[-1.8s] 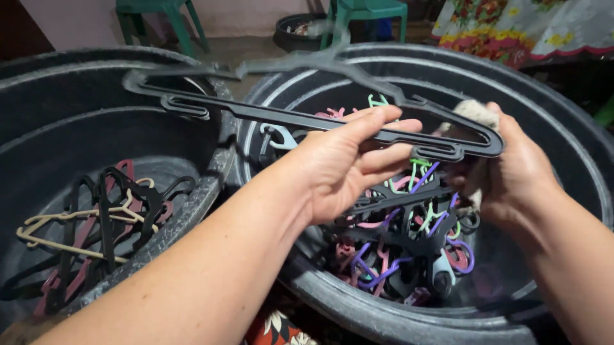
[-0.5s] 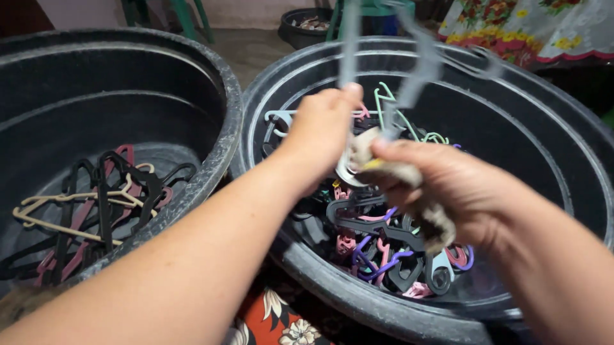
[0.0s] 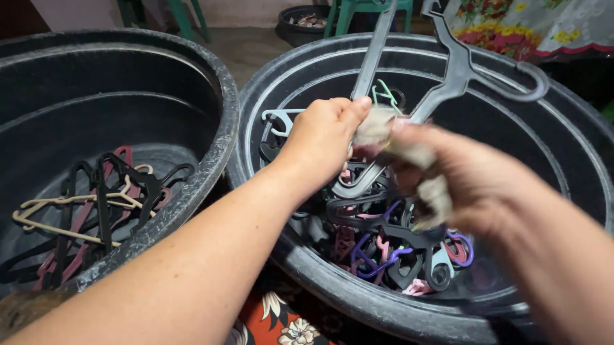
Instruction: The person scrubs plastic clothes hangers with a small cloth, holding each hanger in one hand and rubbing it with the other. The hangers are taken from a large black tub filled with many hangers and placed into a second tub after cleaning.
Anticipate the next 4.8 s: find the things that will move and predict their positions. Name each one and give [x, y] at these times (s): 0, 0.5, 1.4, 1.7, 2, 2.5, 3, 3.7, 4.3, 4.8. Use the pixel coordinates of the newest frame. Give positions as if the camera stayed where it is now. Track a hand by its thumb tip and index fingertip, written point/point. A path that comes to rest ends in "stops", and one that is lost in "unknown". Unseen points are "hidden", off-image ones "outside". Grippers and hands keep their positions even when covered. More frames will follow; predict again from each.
dark grey plastic hanger: [427, 91] [422, 101] [342, 96] [413, 132] [381, 100] [384, 99] [393, 107] [400, 74] [432, 98] [338, 94]
small multicolored cloth: [405, 153] [465, 116] [374, 131] [450, 144] [395, 139] [391, 143] [446, 103] [485, 101] [470, 96] [383, 168]
left hand: [367, 104]/[367, 130] [362, 57]/[383, 92] [363, 110]/[369, 99] [405, 134]/[420, 125] [384, 100]/[409, 109] [384, 104]/[404, 112] [397, 115]/[416, 112] [358, 72]/[375, 65] [381, 84]/[401, 94] [346, 115]/[353, 99]
right hand: [395, 117]/[389, 135] [481, 94]/[474, 97] [379, 120]/[361, 128] [438, 111]/[452, 115] [394, 117]/[409, 116] [410, 115]/[418, 115] [440, 111]/[452, 97] [477, 105]/[475, 91] [492, 78]/[470, 88] [380, 129]/[379, 145]

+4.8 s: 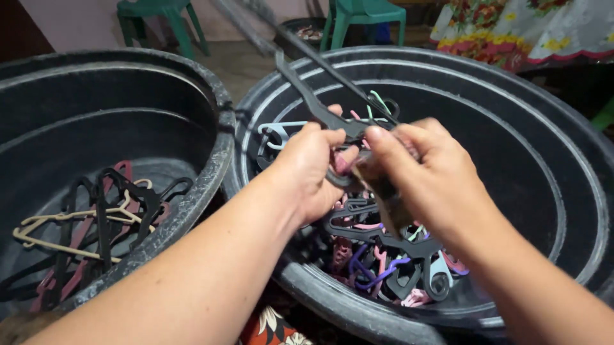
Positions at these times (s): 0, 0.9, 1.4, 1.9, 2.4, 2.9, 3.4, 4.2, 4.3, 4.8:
dark grey plastic hanger: [331, 105] [384, 113] [387, 129] [391, 129] [373, 123] [377, 107] [367, 120] [390, 106] [388, 105] [373, 104]
small multicolored cloth: [376, 177] [407, 175] [457, 167] [452, 164] [406, 172] [392, 181] [401, 172] [399, 141] [407, 132] [409, 129]
left hand: [340, 125]/[347, 110] [388, 136]/[411, 155] [385, 128]/[412, 146] [373, 121]/[400, 138] [362, 120]/[386, 137] [378, 131]/[399, 153] [377, 126]/[392, 145] [361, 119]/[370, 131] [363, 120]/[368, 136] [361, 124]/[362, 134]
right hand: [372, 140]/[372, 155] [420, 110]/[429, 90] [476, 114]/[484, 105] [477, 119]/[470, 118] [419, 137]/[408, 140] [397, 133]/[395, 115] [413, 134]/[409, 114] [442, 130]/[397, 138] [450, 129]/[420, 129] [400, 122]/[390, 141]

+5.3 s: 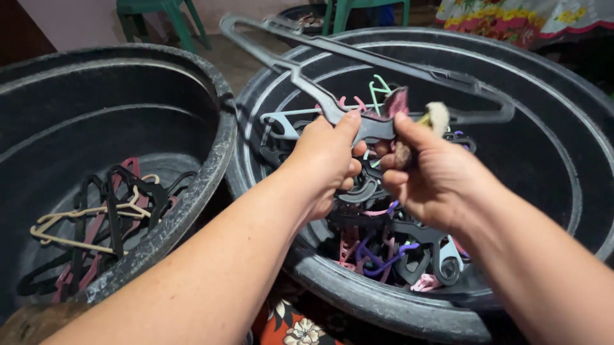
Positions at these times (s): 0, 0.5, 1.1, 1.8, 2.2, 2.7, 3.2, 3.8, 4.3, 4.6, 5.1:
dark grey plastic hanger: [369, 101] [376, 107] [365, 48] [375, 58] [426, 80] [408, 71] [436, 83] [453, 106] [447, 101] [424, 97] [428, 84]
small multicolored cloth: [414, 123] [451, 118] [482, 107] [365, 153] [461, 102] [407, 125] [398, 143] [399, 169] [440, 149] [383, 152] [457, 101]
left hand: [357, 113]/[361, 128] [354, 124]/[357, 145] [263, 38]/[308, 51] [346, 108]/[346, 86] [353, 105]/[374, 95] [343, 98]/[359, 85] [356, 103]/[369, 90] [376, 128]/[383, 116] [370, 123]/[379, 112] [352, 118]/[361, 110] [350, 105]/[355, 92]
right hand: [407, 114]/[406, 132] [438, 116]/[436, 133] [471, 98]/[473, 108] [343, 167]/[355, 168] [440, 101]/[445, 110] [447, 84]/[380, 125] [406, 102]/[396, 121] [403, 124]/[403, 149] [466, 115]/[448, 132] [400, 120]/[379, 143] [464, 93]/[450, 105]

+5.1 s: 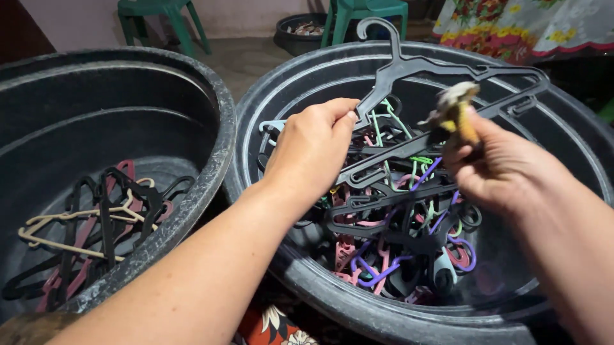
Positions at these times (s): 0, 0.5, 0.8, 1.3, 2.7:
dark grey plastic hanger: [427, 96] [420, 92] [415, 88] [435, 79] [361, 65]
small multicolored cloth: [455, 113] [428, 120] [382, 149] [496, 100] [482, 121]
left hand: [350, 113]/[356, 101] [346, 105]/[354, 93] [345, 104]/[349, 92] [325, 60]/[353, 80] [353, 104]/[377, 97]
right hand: [462, 105]/[448, 117] [438, 113]/[427, 127] [401, 142]/[400, 153] [497, 104]/[497, 110] [491, 94]/[486, 103]

